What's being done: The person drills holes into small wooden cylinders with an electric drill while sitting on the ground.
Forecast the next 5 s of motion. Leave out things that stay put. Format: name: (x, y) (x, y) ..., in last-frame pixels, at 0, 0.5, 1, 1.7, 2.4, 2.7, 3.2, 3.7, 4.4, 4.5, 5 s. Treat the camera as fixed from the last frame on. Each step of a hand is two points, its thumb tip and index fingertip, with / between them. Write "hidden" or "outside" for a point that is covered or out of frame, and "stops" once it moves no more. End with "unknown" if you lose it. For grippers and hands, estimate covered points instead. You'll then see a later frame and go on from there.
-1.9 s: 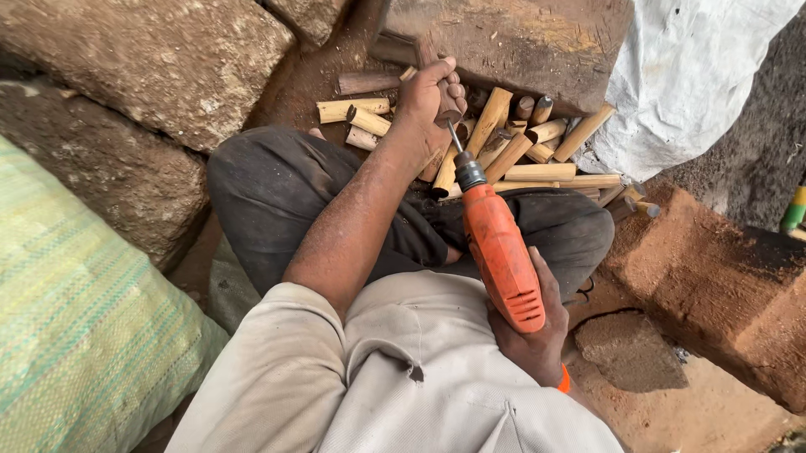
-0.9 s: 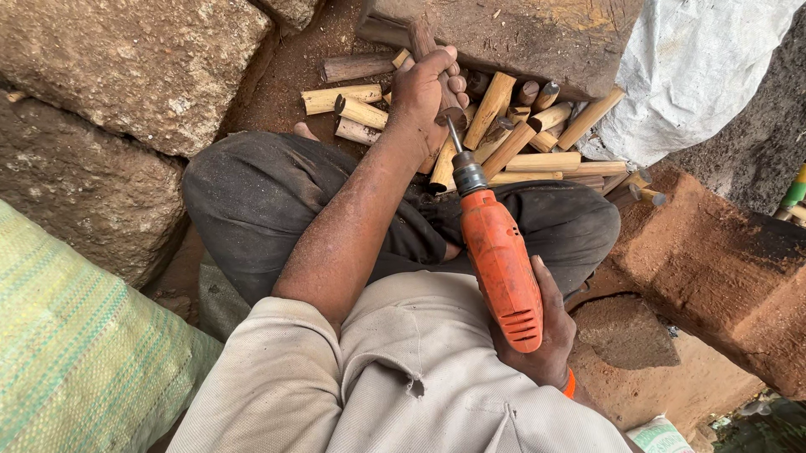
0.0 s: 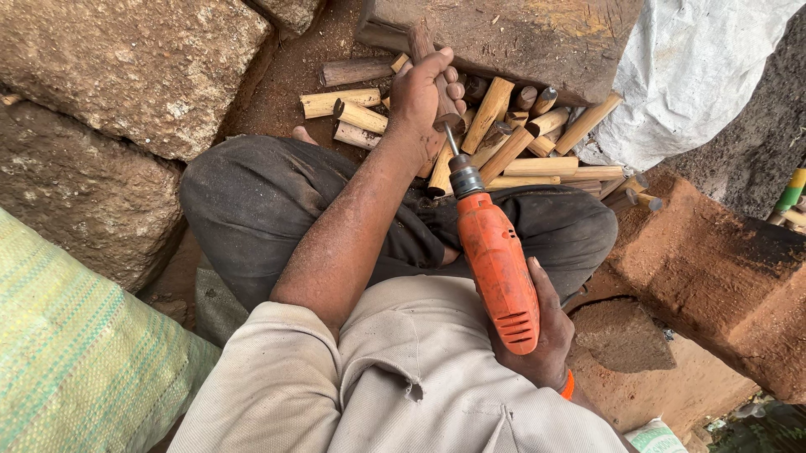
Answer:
left hand: (448, 52)/(443, 58) (461, 55)/(452, 56) (456, 59)/(445, 58) (452, 61)/(441, 55) (445, 57)/(440, 61) (459, 57)/(452, 56) (457, 65)/(443, 60) (456, 68)/(441, 64) (455, 61)/(451, 63) (455, 62)/(455, 64) (468, 69)/(453, 67)
right hand: (491, 305)/(541, 264) (491, 312)/(538, 263) (485, 306)/(533, 265) (488, 299)/(535, 257) (490, 302)/(534, 258) (487, 311)/(534, 259) (482, 303)/(526, 260) (485, 296)/(527, 253) (484, 299)/(524, 258) (484, 304)/(522, 260) (481, 310)/(528, 256)

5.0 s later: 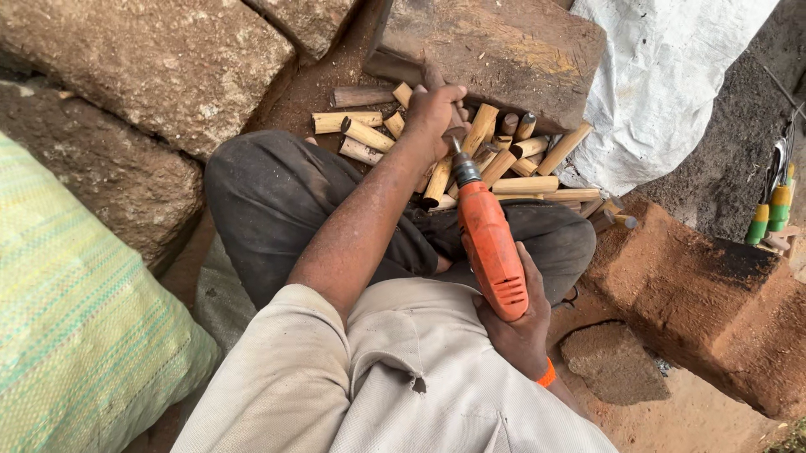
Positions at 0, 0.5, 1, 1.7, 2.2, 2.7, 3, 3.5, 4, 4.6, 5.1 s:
right hand: (478, 300)/(519, 246) (480, 284)/(511, 244) (483, 282)/(517, 237) (480, 289)/(518, 240) (478, 296)/(519, 242) (478, 279)/(516, 237) (480, 279)/(518, 234) (481, 280)/(520, 234) (474, 292)/(517, 239) (474, 284)/(518, 234) (478, 276)/(517, 232)

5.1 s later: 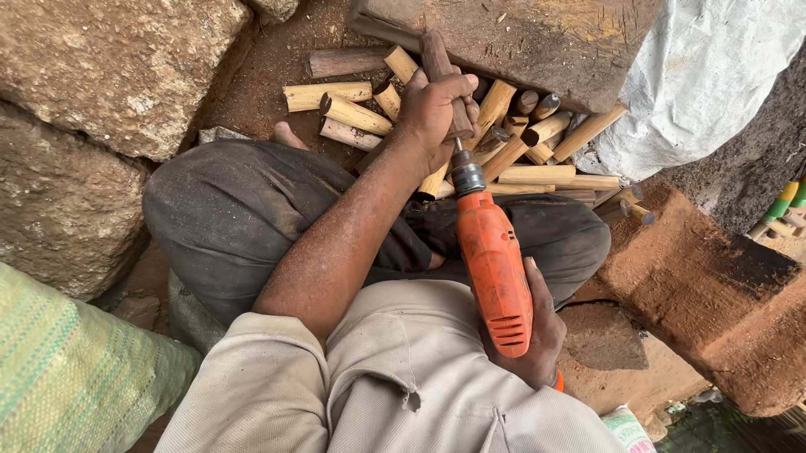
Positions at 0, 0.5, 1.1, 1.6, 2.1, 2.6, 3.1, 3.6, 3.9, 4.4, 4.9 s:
orange electric drill: (491, 262) (490, 258) (488, 245) (503, 273) (584, 281) (575, 262) (582, 252) (591, 246) stops
dark brown wooden cylinder: (447, 84) (446, 84) (450, 82) (460, 74) (421, 80) outside hidden hidden hidden hidden hidden
pale yellow wooden cylinder: (433, 179) (433, 179) (433, 179) (433, 179) (433, 179) (433, 179) (433, 179) (433, 179) (453, 157) (491, 194) (534, 297)
left hand: (472, 81)/(457, 71) (471, 80)/(455, 72) (478, 77)/(461, 69) (487, 64)/(478, 61) (438, 81)/(416, 50) outside (369, 19)/outside (440, 135)/(438, 97) (438, 182)/(438, 135) (443, 204)/(454, 150) (498, 259)/(534, 255)
right hand: (482, 300)/(532, 262) (482, 297)/(531, 258) (478, 294)/(529, 249) (492, 330)/(544, 288) (562, 322)/(575, 280) (560, 295)/(565, 256) (566, 285)/(564, 250) (581, 284)/(575, 246) stops

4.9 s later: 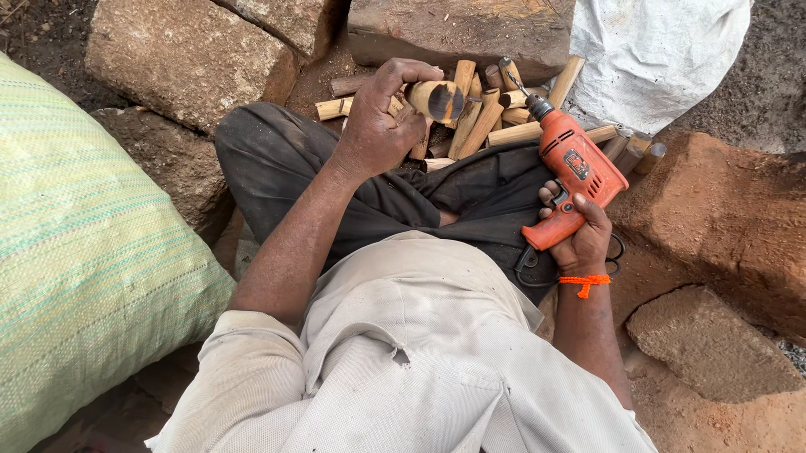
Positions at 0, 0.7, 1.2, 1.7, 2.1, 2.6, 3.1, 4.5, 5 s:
orange electric drill: (577, 164) (577, 163) (531, 162) (482, 172) (477, 173) (475, 170) (476, 171) (468, 170) (448, 183)
pale yellow wooden cylinder: (435, 99) (358, 63) (351, 54) (353, 61) stops
left hand: (427, 112)/(434, 82) (315, 26)/(365, 31) (321, 30)/(350, 32) (323, 45)/(350, 37) (325, 44)/(356, 37) (324, 44)/(355, 39) (325, 46)/(350, 41) (333, 33)/(352, 41) (339, 33)/(354, 38)
right hand: (579, 197)/(570, 174) (578, 196)/(571, 171) (526, 222)/(528, 181) (486, 238)/(490, 201) (480, 238)/(485, 205) (480, 237)/(484, 203) (480, 238)/(484, 206) (470, 229)/(474, 202) (459, 240)/(473, 170)

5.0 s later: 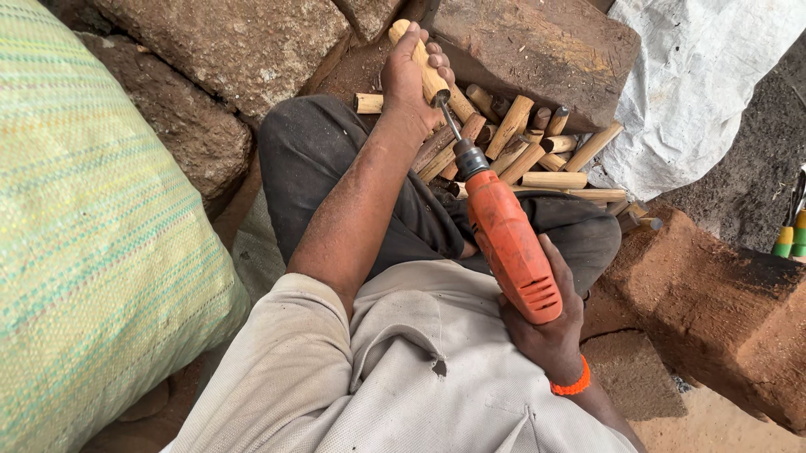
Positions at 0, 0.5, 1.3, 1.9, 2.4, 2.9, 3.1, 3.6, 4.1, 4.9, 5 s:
orange electric drill: (509, 239) (503, 235) (494, 232) (493, 230) (508, 227) (509, 225) (502, 224) (499, 221) (508, 215) (493, 214) (495, 211)
left hand: (413, 25)/(424, 34) (434, 40)/(433, 51) (438, 33)/(436, 35) (439, 42)/(435, 47) (435, 38)/(435, 46) (427, 33)/(427, 43) (430, 32)/(430, 45) (432, 37)/(433, 47) (423, 30)/(427, 44) (438, 43)/(432, 49) (430, 33)/(430, 52)
right hand: (503, 297)/(544, 238) (502, 286)/(541, 233) (492, 278)/(534, 227) (490, 274)/(531, 224) (504, 284)/(544, 227) (505, 280)/(543, 223) (500, 278)/(539, 222) (499, 270)/(535, 216) (500, 272)/(539, 219) (488, 258)/(528, 207) (492, 258)/(529, 207)

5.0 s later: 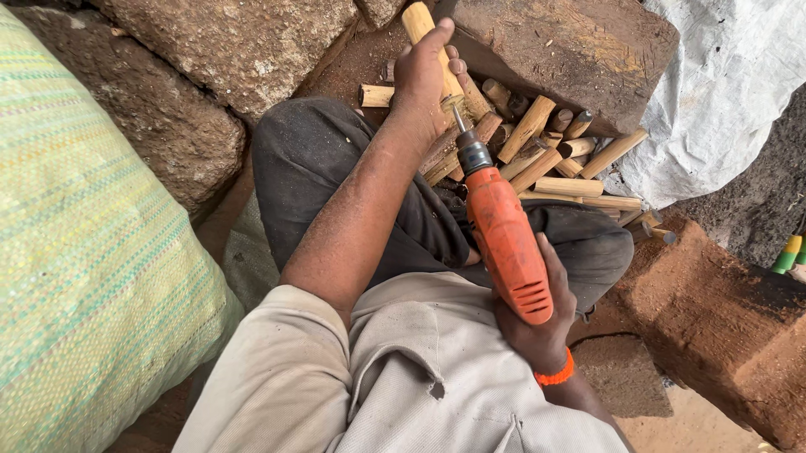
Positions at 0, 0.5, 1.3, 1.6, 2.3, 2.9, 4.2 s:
pale yellow wooden cylinder: (433, 54) (435, 57) (436, 57) (432, 58) (439, 55) (440, 56) (438, 76)
left hand: (449, 24)/(447, 44) (440, 21)/(443, 35) (452, 33)/(445, 41) (450, 35)/(449, 39) (462, 39)/(455, 44) (464, 43)/(453, 45) (441, 32)/(443, 47)
right hand: (497, 284)/(542, 238) (496, 294)/(542, 243) (491, 282)/(535, 236) (498, 292)/(542, 239) (492, 280)/(538, 234) (490, 273)/(535, 226) (488, 290)/(524, 241)

